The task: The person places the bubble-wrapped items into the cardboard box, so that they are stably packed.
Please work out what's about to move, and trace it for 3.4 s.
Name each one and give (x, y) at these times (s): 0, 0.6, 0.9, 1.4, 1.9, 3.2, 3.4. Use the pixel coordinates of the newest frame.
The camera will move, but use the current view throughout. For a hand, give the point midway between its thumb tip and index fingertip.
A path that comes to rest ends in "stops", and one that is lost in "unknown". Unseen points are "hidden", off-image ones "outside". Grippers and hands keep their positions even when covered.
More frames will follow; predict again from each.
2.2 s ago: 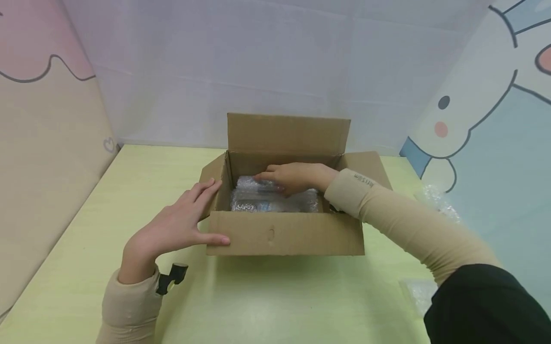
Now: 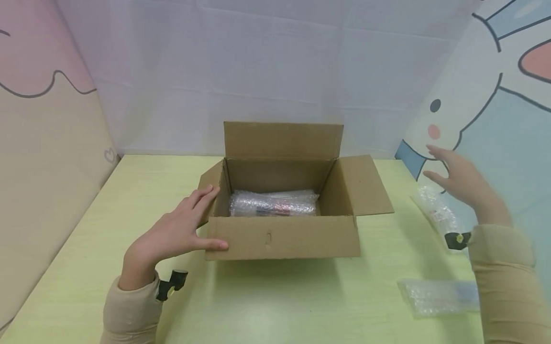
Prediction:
bubble-wrapped white item: (439, 215) (439, 215) (439, 215) (439, 218) (435, 224) (429, 173) (426, 163)
right hand: (423, 158) (436, 190) (435, 200) (435, 214) (428, 220) (428, 179) (424, 168)

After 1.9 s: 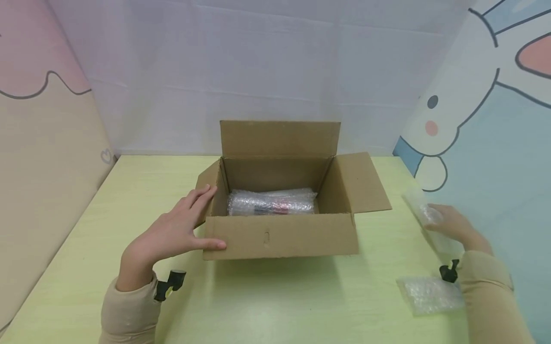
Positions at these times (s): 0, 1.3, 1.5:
bubble-wrapped white item: (433, 220) (425, 170) (422, 160)
right hand: (426, 217) (425, 175) (421, 165)

